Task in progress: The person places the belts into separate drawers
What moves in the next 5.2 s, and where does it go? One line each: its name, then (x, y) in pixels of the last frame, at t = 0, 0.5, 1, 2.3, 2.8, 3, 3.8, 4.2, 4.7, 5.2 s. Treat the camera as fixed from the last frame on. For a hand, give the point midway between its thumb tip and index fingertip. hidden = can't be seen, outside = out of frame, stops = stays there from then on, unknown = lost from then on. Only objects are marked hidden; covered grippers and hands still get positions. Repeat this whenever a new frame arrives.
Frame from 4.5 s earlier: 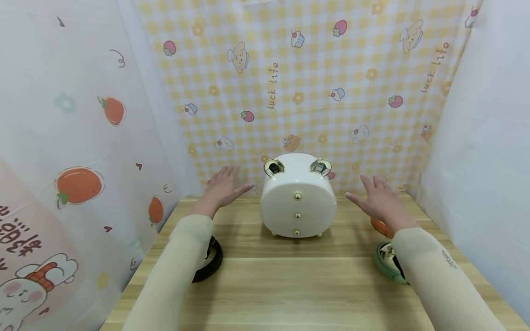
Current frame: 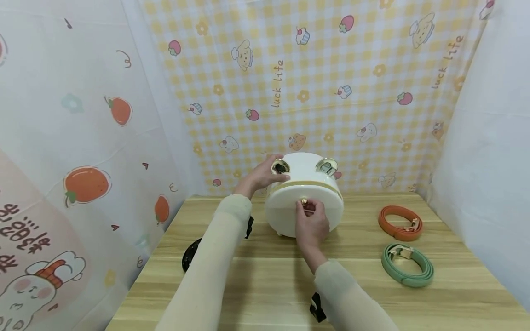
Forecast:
white arched top drawer with gold knob: (304, 197) (305, 201) (306, 206) (306, 213) stops
right hand: (300, 201) (301, 208) (301, 216) (302, 230) (305, 235) (310, 236) (340, 239) (355, 234) (387, 230) (417, 238)

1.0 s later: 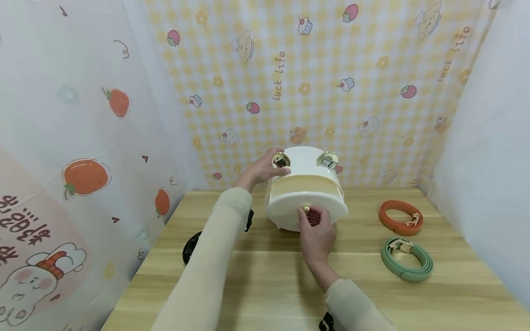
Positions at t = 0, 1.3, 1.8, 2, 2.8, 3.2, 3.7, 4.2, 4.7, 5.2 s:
right hand: (301, 210) (302, 225) (305, 230) (310, 231) (340, 235) (356, 229) (387, 225) (417, 233) (423, 250) (420, 260)

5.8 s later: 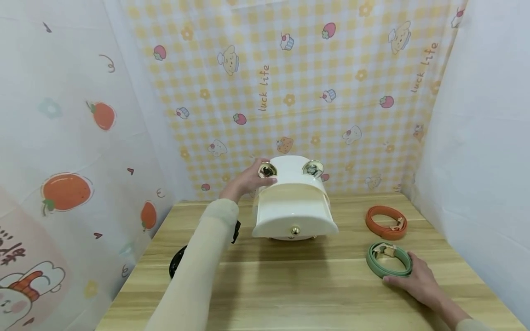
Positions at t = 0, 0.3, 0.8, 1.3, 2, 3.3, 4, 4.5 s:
coiled green belt: (389, 261) (388, 260) (385, 258) (381, 254) (376, 240) (362, 199) (350, 192) (340, 190)
right hand: (397, 266) (396, 265) (395, 261) (394, 257) (384, 244) (376, 202) (364, 193) (354, 191)

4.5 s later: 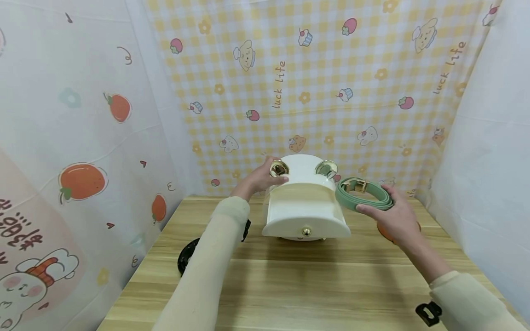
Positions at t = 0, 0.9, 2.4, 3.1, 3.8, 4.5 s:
coiled green belt: (364, 196) (341, 196) (313, 199) (310, 199) (310, 204) (311, 206)
right hand: (370, 195) (345, 196) (318, 197) (312, 197) (307, 200) (320, 194)

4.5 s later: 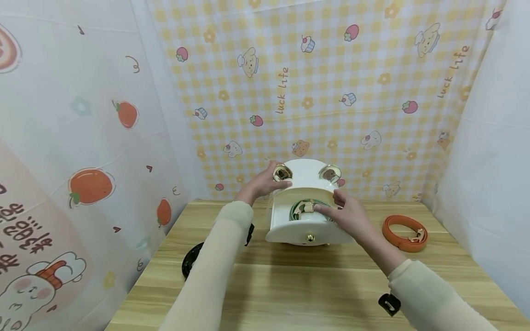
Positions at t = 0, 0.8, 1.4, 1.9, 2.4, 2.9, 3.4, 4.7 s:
white arched top drawer with gold knob: (309, 225) (309, 225) (309, 225) (309, 225) (309, 225) (310, 220) (309, 214) (307, 200)
right hand: (323, 198) (331, 193) (327, 215) (310, 237) (305, 238) (306, 233) (305, 223) (304, 207)

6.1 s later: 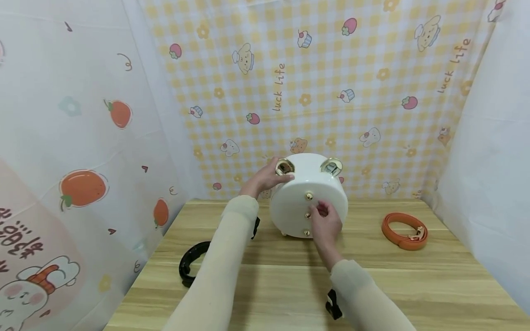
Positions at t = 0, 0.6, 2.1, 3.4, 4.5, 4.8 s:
right hand: (312, 204) (307, 215) (305, 214) (303, 221) (306, 227) (306, 230)

